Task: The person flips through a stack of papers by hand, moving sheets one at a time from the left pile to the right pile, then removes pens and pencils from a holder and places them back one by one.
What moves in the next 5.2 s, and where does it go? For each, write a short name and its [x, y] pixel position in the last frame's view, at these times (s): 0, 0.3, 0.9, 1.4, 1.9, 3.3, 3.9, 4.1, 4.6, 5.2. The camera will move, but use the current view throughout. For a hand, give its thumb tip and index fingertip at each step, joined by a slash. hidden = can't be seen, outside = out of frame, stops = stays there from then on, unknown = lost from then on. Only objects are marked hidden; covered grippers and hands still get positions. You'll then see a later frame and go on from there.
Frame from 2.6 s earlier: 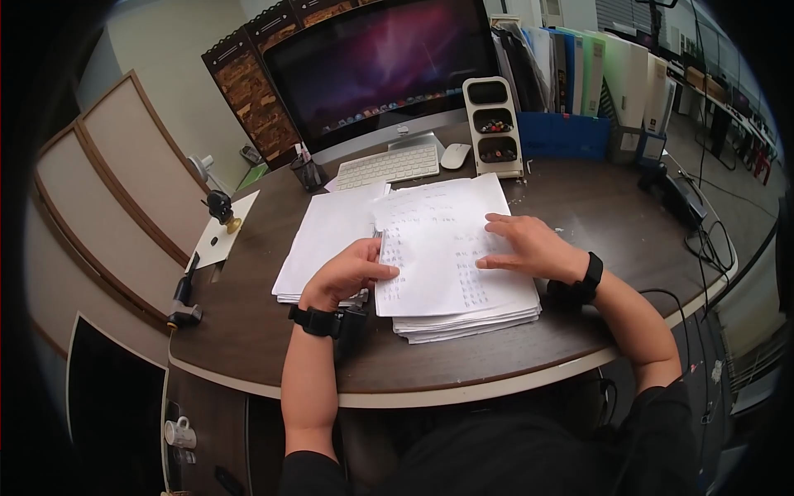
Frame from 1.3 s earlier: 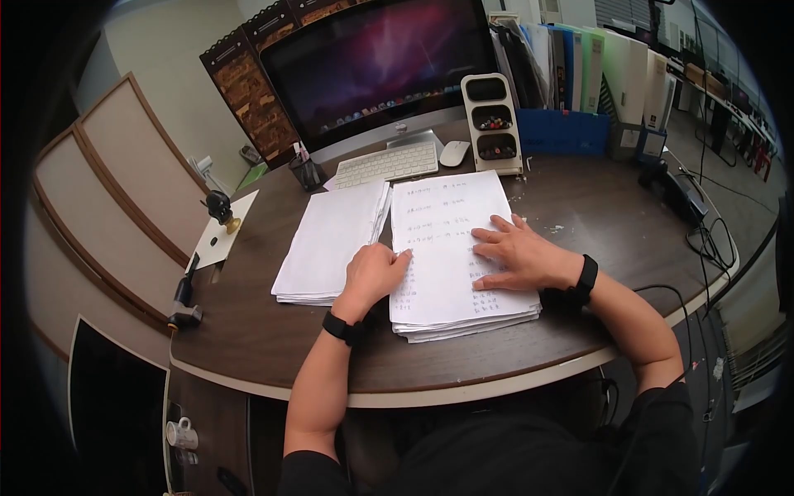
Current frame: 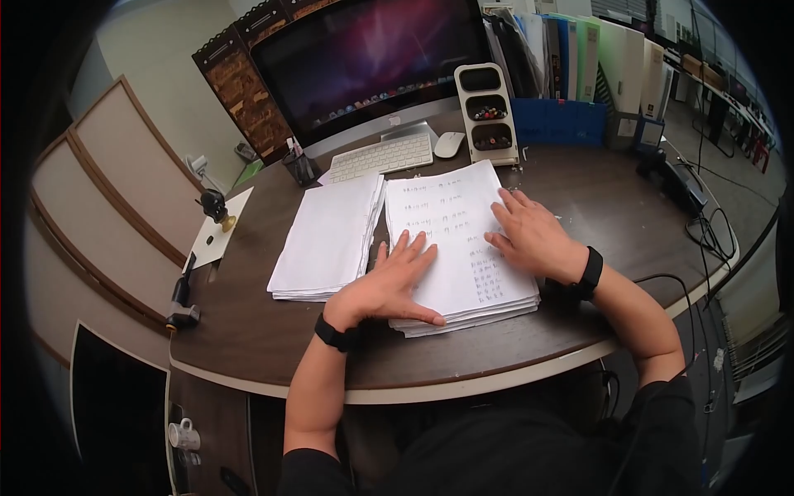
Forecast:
sheet with large color photo: [325, 233] [325, 233] [326, 222] [367, 132] [447, 228] [453, 240] stops
left hand: [438, 327]/[428, 248] [389, 252]/[366, 216] [354, 242]/[343, 251] [323, 200]/[319, 191] [384, 234]/[376, 210] [406, 258]/[406, 228] [409, 301]/[419, 245] [407, 306]/[420, 245] [370, 242]/[360, 215] [355, 245]/[345, 249]
right hand: [493, 234]/[506, 212] [488, 241]/[478, 223] [485, 261]/[484, 253] [480, 239]/[477, 201] [501, 232]/[496, 213] [486, 256]/[484, 229] [486, 288]/[487, 250] [491, 299]/[484, 243] stops

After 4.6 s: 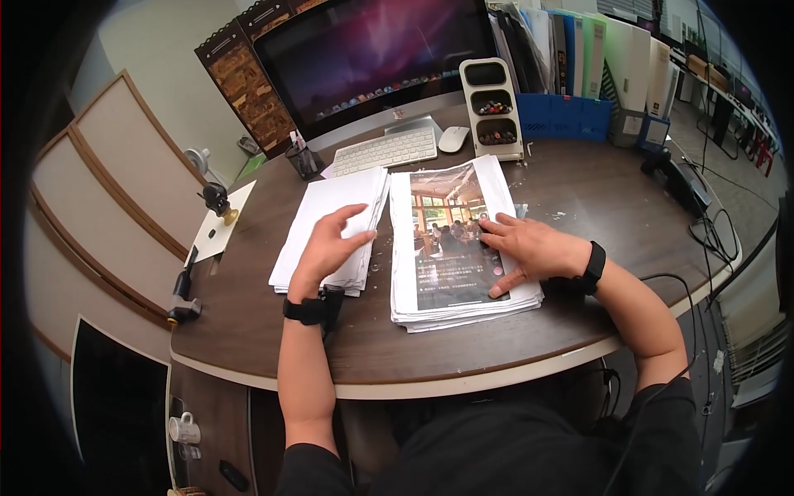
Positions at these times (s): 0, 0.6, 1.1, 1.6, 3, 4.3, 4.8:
sheet with pie chart: [316, 217] [326, 218] [322, 117] [449, 224] [456, 233] [453, 238] [453, 238]
left hand: [373, 235]/[364, 208] [358, 238]/[348, 242] [301, 200]/[285, 171] [390, 243]/[399, 230] [402, 257]/[408, 252] [348, 232]/[334, 233] [364, 252]/[347, 254]
right hand: [495, 298]/[488, 238] [495, 299]/[488, 238] [495, 300]/[488, 239] [497, 298]/[481, 250] [495, 247]/[493, 197] [485, 294]/[482, 237] [484, 295]/[481, 237]

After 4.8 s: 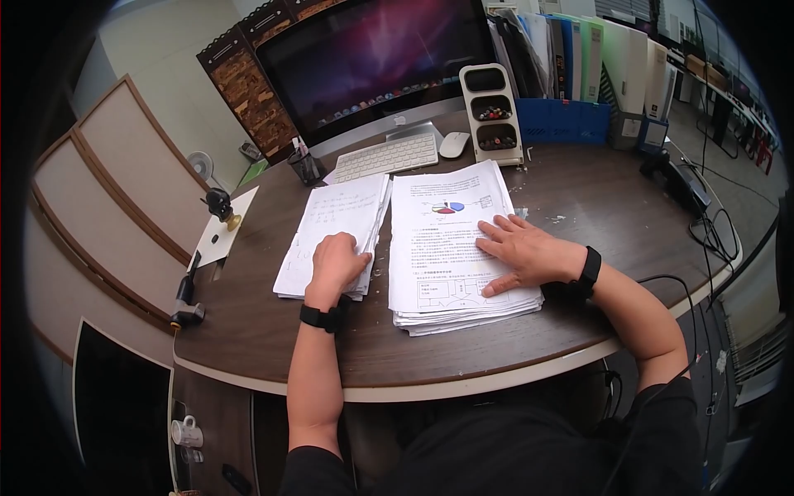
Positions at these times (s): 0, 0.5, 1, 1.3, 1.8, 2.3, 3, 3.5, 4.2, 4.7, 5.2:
worksheet with colored tree drawings: [333, 226] [334, 219] [357, 143] [431, 200] [460, 241] stops
sheet with rows of highlighted characters: hidden hidden [329, 230] [329, 230] [329, 230] [329, 230] [329, 230] [329, 230] [329, 230] [330, 223] [385, 151]
left hand: [367, 257]/[350, 259] [336, 236]/[337, 238] [314, 199]/[297, 179] [377, 222]/[381, 204] [408, 258]/[407, 257] [403, 257]/[392, 255] [412, 260]/[384, 278] [409, 254]/[383, 274] [368, 248]/[345, 255] [347, 238]/[339, 243] [333, 203]/[324, 187]
right hand: [486, 298]/[483, 241] [485, 298]/[483, 242] [479, 279]/[480, 216] [484, 215]/[493, 178] [514, 248]/[512, 239] [514, 252]/[515, 235] [498, 253]/[533, 250] [500, 256]/[530, 257] [483, 258]/[497, 227] [484, 281]/[495, 244] [484, 272]/[490, 225]

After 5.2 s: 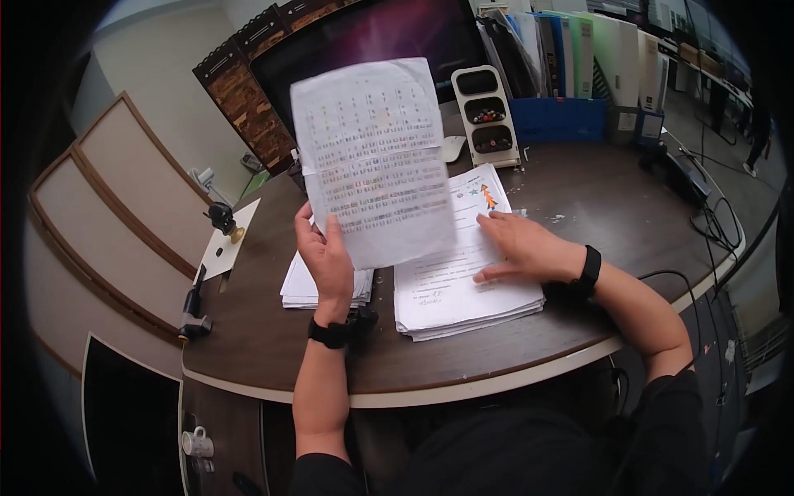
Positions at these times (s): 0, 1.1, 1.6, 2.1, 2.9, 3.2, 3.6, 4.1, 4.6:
sheet with rows of highlighted characters: [375, 164] [462, 252] [461, 247] stops
left hand: [331, 215]/[322, 199] [398, 244]/[398, 235] [402, 248]/[392, 222] [399, 249]/[397, 228] [395, 237]/[389, 219] [434, 289]/[426, 236] [433, 303]/[422, 242] [422, 281]/[409, 232] [370, 259]/[352, 263]
right hand: [483, 276]/[488, 229] [501, 235]/[500, 206] [500, 228]/[501, 201] [504, 237]/[501, 213] [507, 233]/[508, 210] [482, 263]/[481, 223] [483, 290]/[485, 235] [484, 293]/[485, 237] unknown

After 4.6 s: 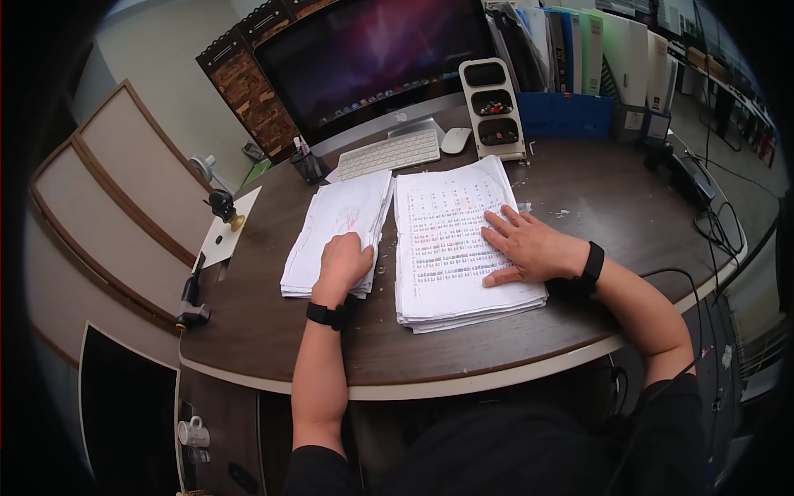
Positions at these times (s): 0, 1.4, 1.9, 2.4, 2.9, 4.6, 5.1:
sheet with blue and red scribbles: [337, 223] [454, 205] [464, 238] stops
left hand: [372, 248]/[353, 252] [398, 218]/[398, 216] [420, 249]/[410, 252] [416, 250]/[406, 255] [415, 252]/[405, 255] [370, 246]/[354, 254] [369, 245]/[358, 246]

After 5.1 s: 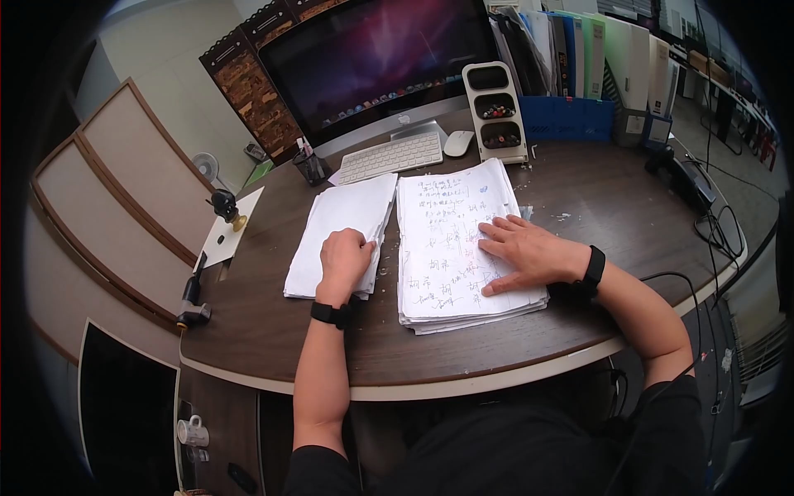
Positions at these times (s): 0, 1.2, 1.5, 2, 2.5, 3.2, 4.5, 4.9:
sheet with technical drawing: [341, 222] [342, 150] [438, 201] [463, 235] [464, 240] [463, 240] [463, 240] hidden
sheet with table and grayscale photos: hidden [338, 227] [338, 227] [338, 227] [338, 227] [338, 227] [451, 182] [464, 229]
left hand: [372, 247]/[361, 248] [308, 203]/[303, 203] [379, 212]/[378, 208] [411, 250]/[404, 236] [407, 249]/[394, 240] [380, 249]/[363, 251] [385, 210]/[390, 206] [410, 247]/[403, 231]

